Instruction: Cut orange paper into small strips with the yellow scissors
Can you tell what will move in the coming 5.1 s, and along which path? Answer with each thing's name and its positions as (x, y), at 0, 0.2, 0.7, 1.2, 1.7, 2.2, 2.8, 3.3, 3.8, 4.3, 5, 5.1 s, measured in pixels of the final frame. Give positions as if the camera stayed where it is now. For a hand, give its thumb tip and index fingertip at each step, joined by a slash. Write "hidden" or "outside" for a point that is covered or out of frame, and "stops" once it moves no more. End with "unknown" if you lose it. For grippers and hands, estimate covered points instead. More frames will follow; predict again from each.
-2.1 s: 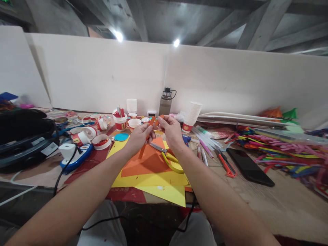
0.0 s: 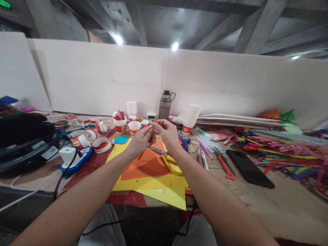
long orange paper strip: (146, 145) (147, 146) (145, 139) (147, 126) (150, 131) (150, 128) (147, 141) (150, 131) (150, 131) (145, 143) (146, 139) (145, 139)
left hand: (156, 128)/(155, 136) (157, 129)/(156, 137) (152, 127)/(152, 133) (149, 126)/(151, 131) (152, 130)/(152, 134) (154, 129)/(153, 136) (153, 128)/(154, 134) (155, 127)/(153, 134) (154, 128)/(153, 135) stops

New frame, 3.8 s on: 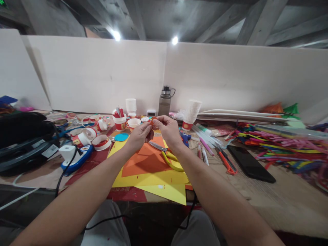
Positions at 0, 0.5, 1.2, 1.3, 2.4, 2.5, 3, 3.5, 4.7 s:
long orange paper strip: (150, 127) (145, 140) (145, 136) (145, 136) (145, 136) (145, 136) (144, 131) stops
right hand: (153, 120)/(153, 121) (154, 120)/(155, 123) (155, 120)/(156, 123) (155, 120)/(155, 123) (155, 120)/(156, 123) (156, 120)/(155, 122) (158, 120)/(158, 122) (156, 127)/(155, 128) (154, 121)/(157, 125)

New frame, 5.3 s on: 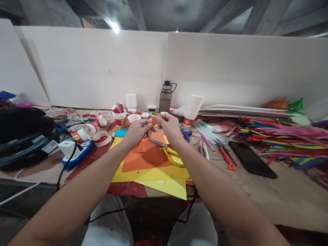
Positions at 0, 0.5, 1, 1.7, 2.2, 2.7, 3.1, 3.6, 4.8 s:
long orange paper strip: (146, 131) (145, 132) (144, 132) (142, 129) (142, 129) (140, 129) (141, 127) (138, 124) (140, 127)
yellow-handled scissors: (167, 149) (167, 149) (167, 149) (167, 149) (167, 149) (167, 149) (167, 148) (167, 129) (161, 138)
left hand: (155, 124)/(155, 127) (154, 124)/(152, 126) (151, 124)/(149, 127) (148, 123)/(147, 126) (146, 122)/(146, 123) (146, 121)/(145, 123) (145, 120)/(145, 122) (142, 120)/(142, 121) (144, 124)/(144, 126)
right hand: (156, 116)/(158, 121) (156, 116)/(157, 121) (156, 116)/(157, 120) (163, 133)/(166, 127) (172, 140)/(171, 144) (169, 134)/(169, 129) (173, 153)/(170, 147) (167, 138)/(161, 129) (164, 141)/(157, 137)

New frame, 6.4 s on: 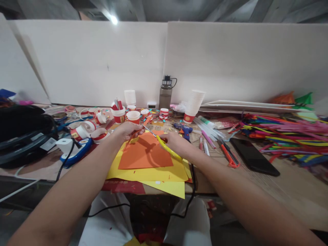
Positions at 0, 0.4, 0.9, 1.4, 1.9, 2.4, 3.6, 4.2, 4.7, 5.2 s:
long orange paper strip: (140, 129) (141, 129) (141, 130) (134, 133) (135, 130) (146, 127) (132, 127) (132, 127) (132, 127) (136, 128)
yellow-handled scissors: (161, 141) (161, 141) (160, 141) (163, 138) (160, 149) stops
short orange paper strip: hidden hidden hidden hidden hidden hidden hidden hidden (145, 119) (153, 118)
left hand: (143, 128)/(144, 128) (144, 129)/(143, 128) (143, 131)/(143, 130) (143, 126)/(142, 125) (148, 119)/(146, 121) (157, 126)/(156, 118) (140, 116)/(139, 118) (140, 116)/(139, 118) (139, 117)/(139, 118) (143, 119)/(142, 122)
right hand: (163, 143)/(159, 146) (163, 145)/(159, 147) (163, 145)/(160, 148) (165, 143)/(161, 143) (164, 154)/(162, 150) (157, 125)/(157, 130) unknown

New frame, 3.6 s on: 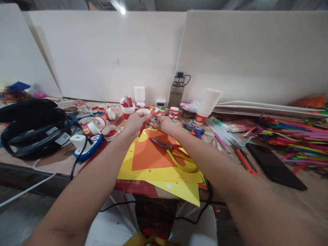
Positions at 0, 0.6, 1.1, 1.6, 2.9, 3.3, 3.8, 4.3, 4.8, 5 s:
long orange paper strip: (143, 126) (143, 126) (143, 127) (147, 127) (152, 131) (153, 131) (155, 130) stops
short orange paper strip: hidden hidden (155, 118) (164, 118) (161, 121) (162, 121) (163, 119) (164, 118) stops
left hand: (152, 115)/(151, 118) (151, 115)/(151, 117) (150, 116)/(151, 118) (155, 119)/(153, 121) (161, 119)/(159, 124) (163, 121)/(161, 125) (164, 120)/(161, 123) stops

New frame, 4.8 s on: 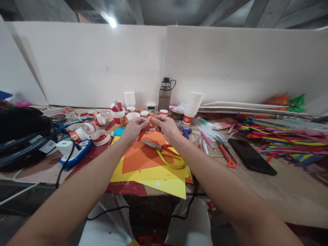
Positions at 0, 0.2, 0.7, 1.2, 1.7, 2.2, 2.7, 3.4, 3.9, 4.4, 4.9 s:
right hand: (151, 119)/(153, 121) (151, 118)/(152, 119) (151, 117)/(152, 119) (152, 117)/(153, 119) (154, 117)/(154, 119) (155, 118)/(154, 120) (155, 117)/(154, 120) (157, 116)/(158, 110) stops

